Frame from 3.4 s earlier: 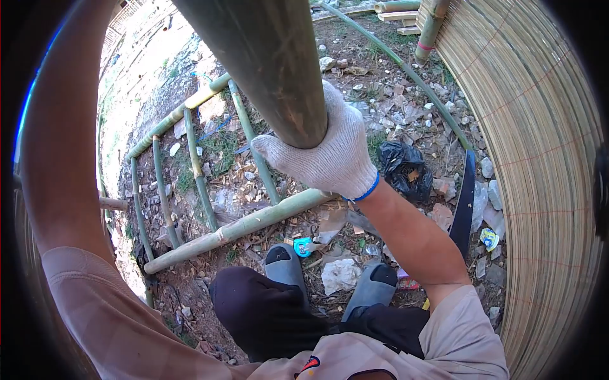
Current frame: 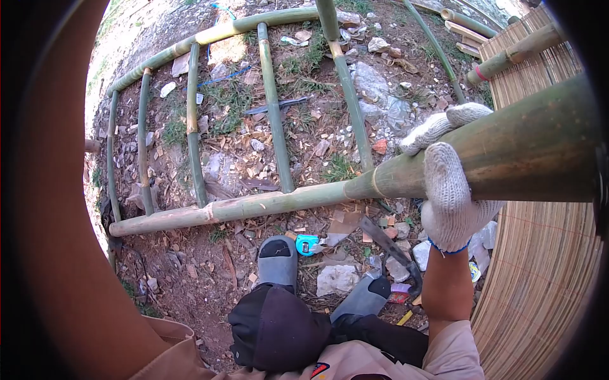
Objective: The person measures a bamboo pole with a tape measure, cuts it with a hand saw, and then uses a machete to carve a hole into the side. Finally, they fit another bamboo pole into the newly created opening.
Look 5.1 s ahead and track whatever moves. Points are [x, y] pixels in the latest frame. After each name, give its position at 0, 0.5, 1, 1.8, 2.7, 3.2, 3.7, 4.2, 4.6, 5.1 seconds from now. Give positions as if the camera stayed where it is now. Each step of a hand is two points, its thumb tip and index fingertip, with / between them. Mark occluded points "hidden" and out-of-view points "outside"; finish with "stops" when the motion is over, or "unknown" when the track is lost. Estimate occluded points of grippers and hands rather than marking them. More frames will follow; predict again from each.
U-shaped bamboo frame: hidden hidden [551, 127] [470, 148] [508, 147] [455, 136] [464, 139] [476, 141] [395, 239] [198, 292]

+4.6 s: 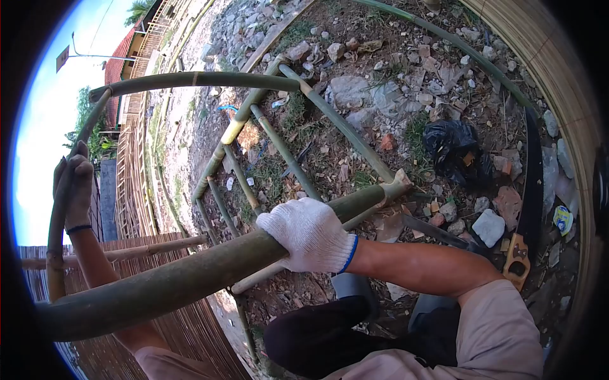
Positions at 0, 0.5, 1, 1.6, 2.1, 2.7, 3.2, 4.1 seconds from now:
U-shaped bamboo frame: [228, 264] [251, 306] [297, 307] [337, 277] [307, 274] [367, 268] [358, 287] [329, 301]
machete: [440, 235] [440, 235] [440, 235] [440, 235] [445, 227] [455, 216] [458, 220] [442, 231]
left hand: [64, 157]/[80, 143] [151, 332]/[145, 316] [241, 366]/[237, 363] [308, 343]/[311, 343] [294, 253]/[273, 253] [311, 344]/[315, 352] [325, 371]/[327, 377] [335, 315]/[320, 312]
right hand: [271, 254]/[262, 221] [259, 280]/[246, 276] [274, 282]/[272, 281] [334, 285]/[330, 281] [465, 259]/[475, 234] [478, 251]/[479, 220] [481, 254]/[481, 220] [461, 260]/[469, 247]

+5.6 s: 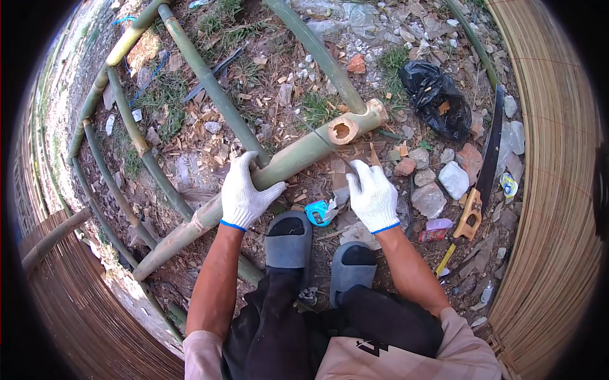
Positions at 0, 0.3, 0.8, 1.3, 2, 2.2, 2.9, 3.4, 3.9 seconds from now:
ladder-like bamboo frame: [262, 180] [262, 181] [260, 193] [256, 195] [255, 192] [252, 195] [255, 187] [244, 200] [252, 188]
machete: [348, 168] [313, 140] [322, 129] [297, 135] [322, 134] [291, 138] [326, 130] [284, 151] [303, 135]
left hand: [282, 187]/[257, 157] [270, 193]/[250, 169] [270, 192]/[252, 167] [270, 193]/[251, 168] [271, 191]/[253, 166] [272, 191]/[254, 167] [271, 190]/[252, 168] [267, 196]/[248, 172] [270, 191]/[252, 169]
right hand: [351, 177]/[355, 163] [347, 184]/[358, 172] [344, 169]/[355, 173] [341, 183]/[357, 178] [347, 179]/[356, 183] [349, 177]/[360, 180] [348, 177]/[359, 180] [340, 185]/[352, 180] [341, 189]/[353, 189]

